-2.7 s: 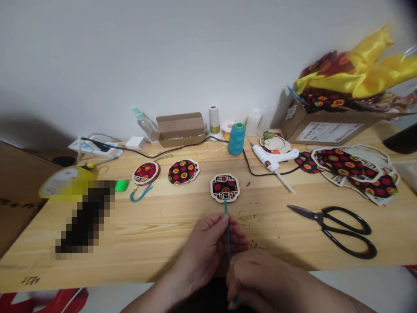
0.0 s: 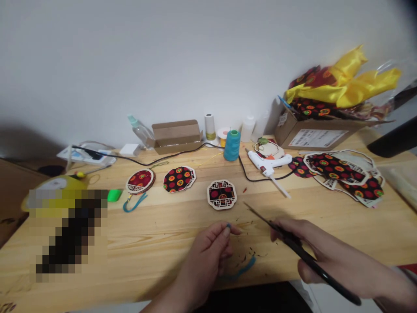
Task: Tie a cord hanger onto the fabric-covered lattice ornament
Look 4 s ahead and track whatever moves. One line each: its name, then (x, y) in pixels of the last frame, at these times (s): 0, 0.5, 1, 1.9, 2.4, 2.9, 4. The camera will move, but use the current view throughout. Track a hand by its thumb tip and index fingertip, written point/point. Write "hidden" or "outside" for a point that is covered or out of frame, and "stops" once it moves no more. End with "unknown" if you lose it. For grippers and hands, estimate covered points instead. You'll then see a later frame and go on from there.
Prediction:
teal thread cord: (232, 276) (233, 277) (234, 277) (232, 278) (227, 243) hidden (235, 272)
black scissors: (298, 249) (275, 251) (271, 250) (311, 237) (333, 229) stops
left hand: (231, 227)/(238, 234) (233, 233)/(240, 242) (230, 233)/(238, 242) (221, 223)/(232, 228) (204, 221)/(231, 210) unknown
right hand: (292, 264)/(272, 240) (271, 273)/(280, 259) (267, 271)/(274, 263) unknown

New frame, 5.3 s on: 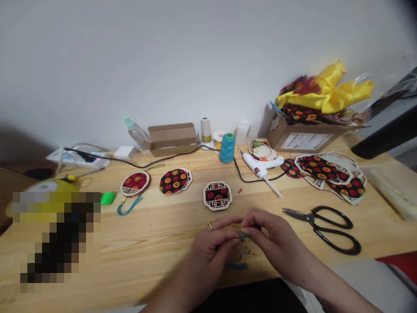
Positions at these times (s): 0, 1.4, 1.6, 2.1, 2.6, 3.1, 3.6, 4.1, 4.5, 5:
teal thread cord: (231, 265) (220, 221) (214, 264) (222, 268) (224, 266) (222, 265) (223, 264) (223, 264) (228, 263) (244, 208)
left hand: (234, 238)/(248, 239) (218, 225)/(225, 236) (213, 218)/(223, 221) (223, 216)/(229, 213) (223, 215)/(230, 210) (225, 217)/(229, 210) (226, 217)/(229, 209) (227, 220)/(233, 219) (234, 228)/(239, 234) (226, 223)/(229, 208)

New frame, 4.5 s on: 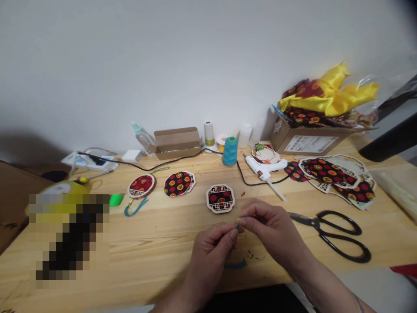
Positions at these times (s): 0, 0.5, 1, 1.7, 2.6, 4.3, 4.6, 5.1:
teal thread cord: (231, 266) (247, 211) (241, 230) (229, 261) (225, 271) (224, 277) stops
black scissors: (328, 230) (328, 230) (328, 230) (328, 230) (328, 230) hidden (293, 262) (276, 258)
left hand: (236, 231)/(242, 238) (229, 226)/(232, 211) (239, 236)/(244, 261) (232, 220)/(235, 223) (238, 222)/(235, 239) (232, 224)/(237, 227) (230, 224)/(236, 228) (230, 226)/(235, 231)
right hand: (238, 219)/(243, 226) (264, 195)/(265, 203) (248, 264)/(239, 278) outside (234, 226)/(230, 223) unknown

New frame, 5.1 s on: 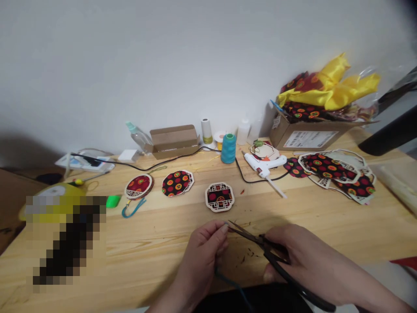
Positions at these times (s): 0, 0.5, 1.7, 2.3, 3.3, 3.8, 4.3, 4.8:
black scissors: (276, 256) (267, 251) (336, 225) (340, 227) stops
left hand: (229, 225)/(234, 230) (230, 228)/(237, 235) (197, 212)/(226, 209) (198, 226)/(220, 206) (236, 238)/(245, 241) (226, 227)/(231, 236) (228, 226)/(237, 230) (229, 222)/(235, 221)
right hand: (266, 274)/(277, 268) (256, 267)/(267, 265) (335, 224)/(347, 238) (233, 254)/(224, 233) (235, 228)/(237, 236) (260, 222)/(257, 224) (259, 220)/(257, 228) (255, 219)/(254, 223)

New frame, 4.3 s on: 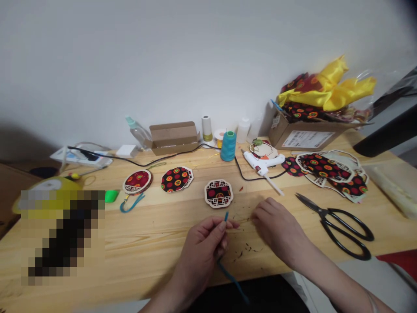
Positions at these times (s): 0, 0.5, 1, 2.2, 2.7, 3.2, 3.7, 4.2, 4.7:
teal thread cord: (222, 266) (223, 262) (225, 261) (227, 262) (228, 260) (227, 259) (227, 260) (227, 260) (229, 263)
left hand: (228, 221)/(235, 225) (228, 217)/(235, 216) (232, 218)/(238, 217) (234, 220)/(239, 226) (231, 217)/(237, 225) (230, 217)/(236, 226) (231, 217)/(236, 225) (231, 218)/(233, 230) (235, 221)/(238, 234)
right hand: (257, 217)/(255, 224) (253, 215)/(252, 219) (251, 219)/(252, 229) (251, 200)/(247, 205) (239, 225)/(236, 226) (239, 219)/(243, 227) (238, 221)/(233, 219) (243, 228)/(233, 226) (242, 213)/(242, 222)

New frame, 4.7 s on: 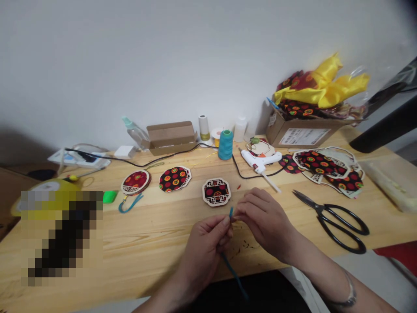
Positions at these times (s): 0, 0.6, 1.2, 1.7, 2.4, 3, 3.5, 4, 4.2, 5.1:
teal thread cord: (226, 260) (225, 258) (226, 258) (244, 212) (234, 215) (229, 225) (223, 232) (217, 236) (214, 232) (184, 241)
left hand: (232, 218)/(235, 231) (230, 218)/(237, 223) (233, 222)/(239, 229) (238, 218)/(247, 220) (241, 221)/(244, 238) (231, 189)/(233, 194) (229, 190)/(230, 197) (224, 192)/(225, 201) (220, 189)/(221, 197) (183, 194)/(184, 197)
right hand: (238, 211)/(238, 220) (245, 200)/(240, 202) (231, 222)/(230, 219) (254, 196)/(257, 203) (250, 263)/(241, 273) (230, 282)/(234, 289) (245, 185)/(237, 179) (244, 122)/(237, 130) (238, 109)/(231, 120) (241, 189)/(239, 196)

